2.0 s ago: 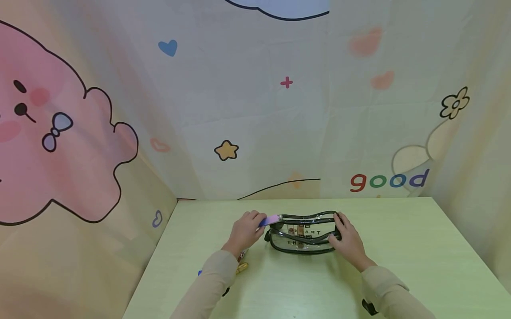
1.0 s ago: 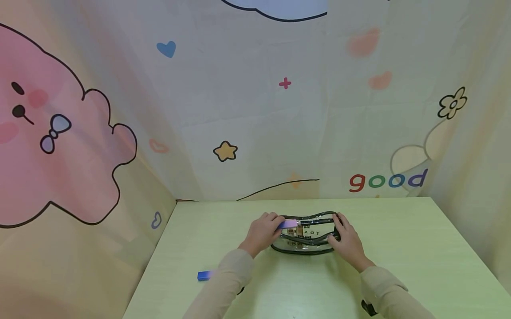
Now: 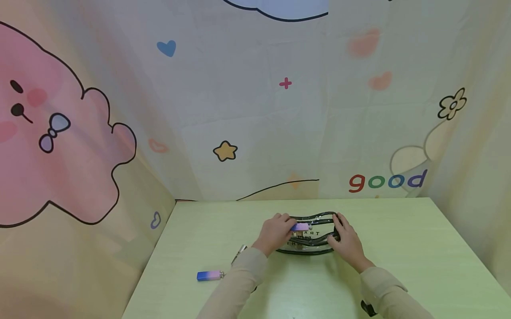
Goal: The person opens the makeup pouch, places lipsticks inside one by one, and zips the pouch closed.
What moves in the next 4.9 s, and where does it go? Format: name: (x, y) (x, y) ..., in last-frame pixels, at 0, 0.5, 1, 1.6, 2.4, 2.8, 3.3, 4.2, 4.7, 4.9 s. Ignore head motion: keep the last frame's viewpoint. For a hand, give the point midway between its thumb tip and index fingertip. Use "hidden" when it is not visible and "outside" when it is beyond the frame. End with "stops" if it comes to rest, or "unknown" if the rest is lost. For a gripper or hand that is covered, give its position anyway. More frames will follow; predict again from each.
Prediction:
blue-pink gradient lipstick: (299, 227) (303, 230) (302, 232) (296, 236) (288, 243) stops
left hand: (295, 222) (298, 224) (301, 224) (302, 224) (291, 221) (285, 219) (274, 219) (252, 233) (247, 241) (245, 243)

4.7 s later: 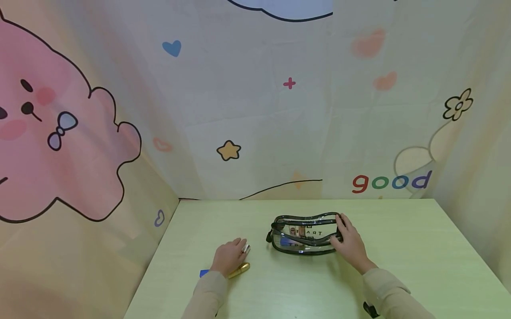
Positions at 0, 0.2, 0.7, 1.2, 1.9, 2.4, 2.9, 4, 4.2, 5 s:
red lip gloss with silver cap: (244, 253) (244, 253) (243, 253) (241, 254) (242, 253) (241, 249) (240, 241) (245, 224) (249, 221) (273, 217)
left hand: (249, 241) (248, 242) (247, 246) (243, 249) (243, 249) (242, 243) (241, 237) (245, 221) (248, 219) (269, 215)

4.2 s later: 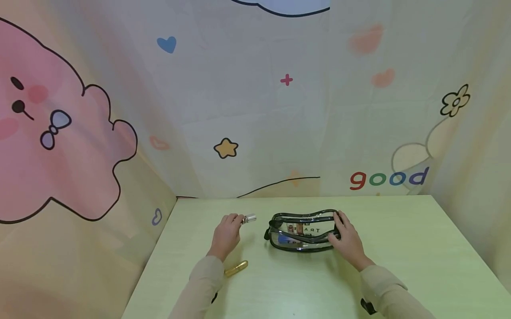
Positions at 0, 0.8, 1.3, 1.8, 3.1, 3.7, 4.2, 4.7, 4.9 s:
red lip gloss with silver cap: (247, 219) (270, 215) (280, 219) (288, 223) (303, 228) (303, 234) stops
left hand: (246, 217) (266, 213) (275, 215) (280, 218) (298, 223) (300, 223) (300, 223) (296, 221) (293, 220)

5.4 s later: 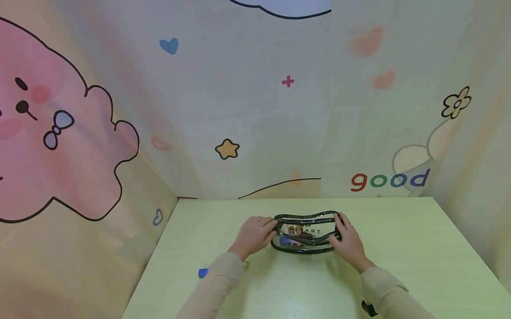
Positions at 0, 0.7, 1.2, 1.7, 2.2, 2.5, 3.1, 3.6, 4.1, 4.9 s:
left hand: (278, 222) (261, 233) (248, 239) (237, 247) (229, 255) (226, 260) (219, 265) (215, 265) (214, 265) (211, 262)

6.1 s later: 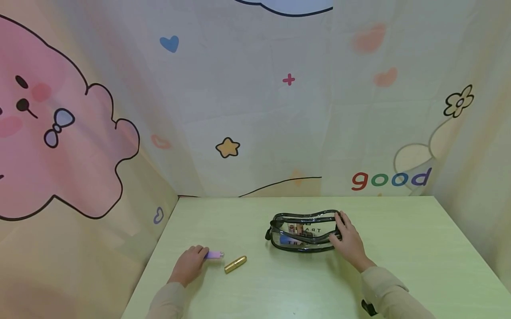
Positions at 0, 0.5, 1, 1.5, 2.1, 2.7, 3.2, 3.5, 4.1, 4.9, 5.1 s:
blue-pink gradient lipstick: (212, 255) (216, 242) (231, 233) (243, 226) (256, 226) (269, 224) (284, 224) (291, 225) (300, 228) (306, 229) (306, 228)
left hand: (213, 248) (217, 236) (231, 228) (242, 221) (255, 221) (267, 219) (279, 218) (285, 219) (292, 221) (298, 223) (299, 222)

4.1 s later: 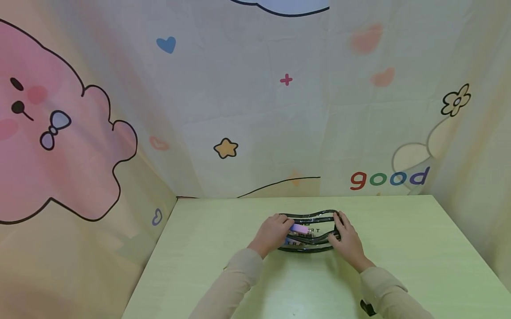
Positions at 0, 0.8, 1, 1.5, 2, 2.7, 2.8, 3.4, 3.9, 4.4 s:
blue-pink gradient lipstick: (299, 229) (305, 229) (305, 229) (307, 230) (318, 232) stops
left hand: (291, 221) (297, 223) (298, 223) (300, 225) (298, 229) (294, 220) (292, 220) (280, 222) (267, 230) (254, 242)

